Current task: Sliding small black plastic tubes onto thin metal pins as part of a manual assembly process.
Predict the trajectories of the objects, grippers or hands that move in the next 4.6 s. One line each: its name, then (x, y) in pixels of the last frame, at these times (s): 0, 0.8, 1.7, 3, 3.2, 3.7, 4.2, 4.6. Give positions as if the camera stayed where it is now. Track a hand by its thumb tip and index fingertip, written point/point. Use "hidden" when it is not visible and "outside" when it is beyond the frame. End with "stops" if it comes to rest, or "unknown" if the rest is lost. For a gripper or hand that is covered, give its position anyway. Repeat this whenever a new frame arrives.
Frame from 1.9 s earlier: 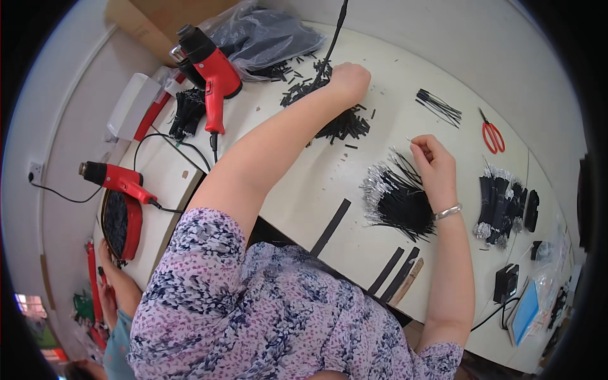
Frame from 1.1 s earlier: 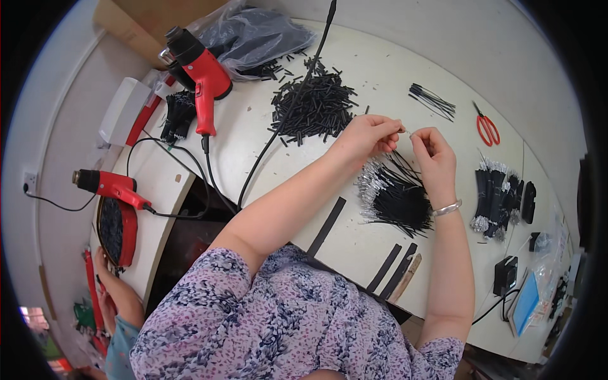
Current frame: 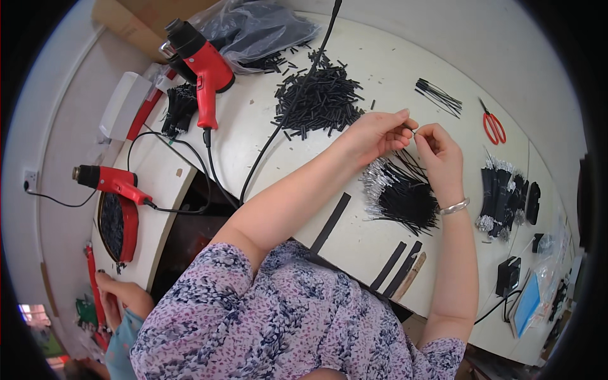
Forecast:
thin black wire with metal pin: (422, 139) (438, 112) hidden hidden hidden hidden hidden hidden
small black plastic tube: (409, 129) (421, 102) hidden hidden hidden hidden hidden hidden
thin black wire with metal pin: hidden hidden (414, 143) (419, 139) (423, 134) (419, 139) (420, 139) (415, 139)
left hand: (401, 110)/(411, 127) (378, 90)/(398, 107) (377, 93)/(370, 94) (409, 122)/(409, 133) (407, 119)/(410, 132) (400, 108)/(411, 126) (407, 116)/(408, 129) (408, 117)/(400, 133)
right hand: (419, 137)/(420, 139) (436, 112)/(438, 111) (414, 149)/(421, 148) (417, 137)/(419, 140) (418, 133)/(421, 136) (417, 136)/(420, 139) stops

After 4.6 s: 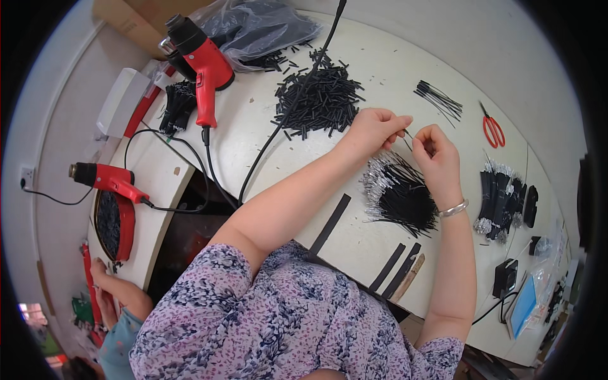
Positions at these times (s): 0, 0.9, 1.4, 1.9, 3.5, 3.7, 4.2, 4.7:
thin black wire with metal pin: (416, 142) (421, 140) (438, 109) hidden hidden hidden hidden hidden
small black plastic tube: (405, 130) (409, 128) (422, 100) hidden hidden hidden hidden hidden
thin black wire with metal pin: (419, 160) (419, 160) (419, 160) (419, 160) (423, 135) (419, 140) (423, 136) (422, 136)
left hand: (409, 119)/(401, 135) (400, 106)/(412, 129) (379, 91)/(399, 110) (361, 78)/(381, 91) (406, 118)/(410, 127) (408, 124)/(410, 133) (399, 108)/(410, 125) (394, 101)/(411, 126)
right hand: (416, 142)/(420, 145) (417, 139)/(419, 141) (436, 108)/(439, 110) (426, 125)/(430, 124) (419, 135)/(422, 136) stops

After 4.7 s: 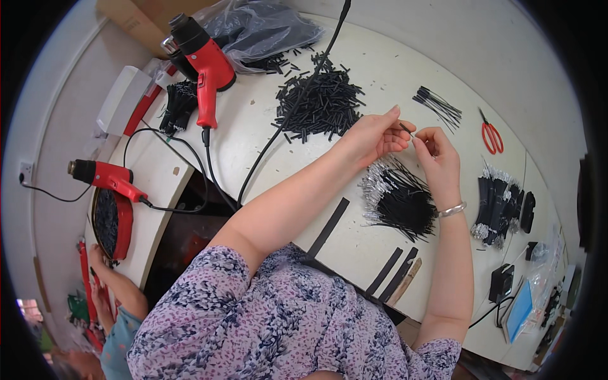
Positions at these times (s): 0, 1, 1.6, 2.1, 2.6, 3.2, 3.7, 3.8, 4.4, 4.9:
thin black wire with metal pin: hidden (405, 163) (416, 145) (420, 141) (422, 140) (423, 143) (421, 143) (420, 143) (424, 142) (436, 113)
small black plastic tube: hidden hidden hidden (406, 126) (408, 131) (409, 131) (403, 126) (406, 131) (410, 130) (419, 106)
left hand: (393, 106)/(410, 131) (398, 115)/(407, 127) (359, 100)/(358, 98) (403, 121)/(408, 126) (406, 123)/(410, 131) (407, 124)/(410, 133) (400, 115)/(408, 129) (399, 115)/(409, 130) (396, 109)/(411, 130) (404, 120)/(416, 136)
right hand: (416, 141)/(420, 141) (409, 159)/(415, 157) (416, 149)/(419, 149) (418, 142)/(420, 142) (420, 142)/(422, 142) (422, 144)/(424, 142) (420, 143)/(423, 142) (418, 143)/(421, 143) (423, 140)/(425, 140) (433, 114)/(435, 112)

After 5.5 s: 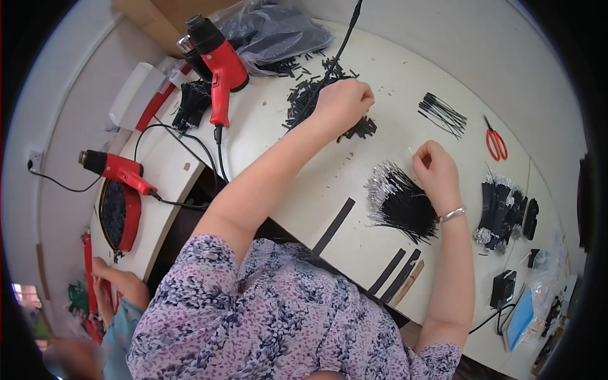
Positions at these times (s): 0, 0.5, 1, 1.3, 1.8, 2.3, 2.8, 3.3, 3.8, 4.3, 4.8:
thin black wire with metal pin: (420, 160) (427, 150) (430, 140) (427, 140) (422, 147) (428, 144) (424, 145) (435, 120) (432, 118) hidden hidden
small black plastic tube: hidden hidden (411, 131) (415, 135) (415, 144) (416, 137) (412, 133) (421, 112) (421, 112) hidden hidden
thin black wire with metal pin: hidden hidden hidden hidden hidden hidden hidden hidden hidden (417, 166) (428, 149)
left hand: (370, 102)/(368, 100) (374, 109)/(372, 106) (408, 126)/(412, 132) (412, 128)/(414, 137) (415, 139)/(414, 147) (409, 124)/(417, 138) (405, 117)/(417, 135) (396, 110)/(410, 126) (398, 113)/(411, 127) (382, 108)/(378, 108) (406, 116)/(404, 119)
right hand: (417, 160)/(422, 160) (418, 148)/(421, 147) (425, 141)/(426, 143) (424, 141)/(424, 144) (420, 147)/(424, 147) (423, 146)/(425, 148) (421, 145)/(422, 147) (439, 117)/(442, 118) (441, 117)/(444, 117) (416, 166)/(422, 167) (422, 150)/(422, 149)

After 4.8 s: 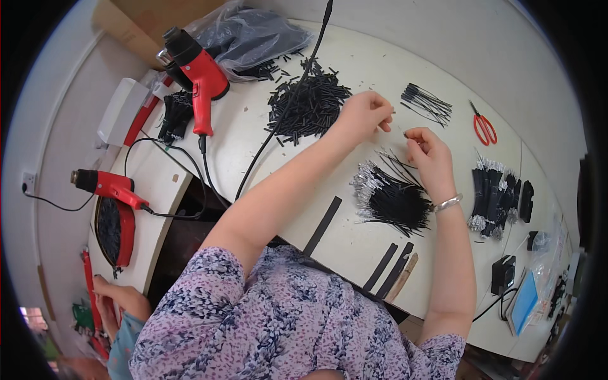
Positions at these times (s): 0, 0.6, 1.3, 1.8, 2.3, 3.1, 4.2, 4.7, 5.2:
thin black wire with metal pin: (415, 141) (415, 138) (414, 140) (412, 139) (426, 116) hidden hidden hidden hidden
small black plastic tube: (392, 112) (400, 128) (395, 127) (396, 127) (404, 104) hidden hidden hidden hidden
thin black wire with metal pin: hidden hidden hidden hidden hidden (396, 164) (415, 138) stops
small black plastic tube: hidden hidden hidden hidden hidden (376, 95) (398, 131) (398, 130) (393, 124)
left hand: (389, 109)/(388, 112) (397, 123)/(401, 129) (388, 111)/(400, 126) (383, 106)/(401, 129) (378, 104)/(400, 126) (373, 95)/(376, 97) (398, 129)/(398, 134) (398, 125)/(400, 133) (386, 108)/(399, 124)
right hand: (409, 143)/(409, 141) (411, 138)/(414, 139) (412, 141)/(415, 140) (410, 140)/(413, 137) (432, 114)/(435, 112) (397, 161)/(404, 162) (412, 137)/(416, 136) stops

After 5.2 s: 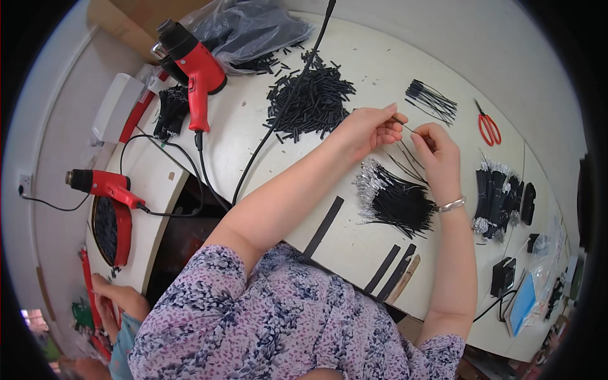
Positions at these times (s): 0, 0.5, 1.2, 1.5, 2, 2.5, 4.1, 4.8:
thin black wire with metal pin: (418, 137) (417, 137) (429, 112) (429, 112) hidden hidden hidden hidden
small black plastic tube: (398, 121) (402, 124) (411, 102) (410, 102) hidden hidden hidden hidden
thin black wire with metal pin: hidden hidden (415, 159) (415, 159) (413, 154) (404, 153) (421, 132) (415, 137)
small black plastic tube: hidden hidden hidden hidden hidden (378, 114) (404, 117) (405, 130)
left hand: (391, 104)/(404, 121) (394, 106)/(406, 125) (381, 97)/(404, 118) (379, 96)/(400, 115) (361, 106)/(362, 102) (371, 114)/(371, 112) (402, 113)/(404, 117) (407, 121)/(406, 132)
right hand: (416, 137)/(420, 137) (414, 136)/(417, 134) (433, 101)/(435, 98) (430, 108)/(433, 106) (414, 139)/(420, 142) (405, 143)/(411, 146) (415, 130)/(419, 130) (413, 134)/(417, 131)

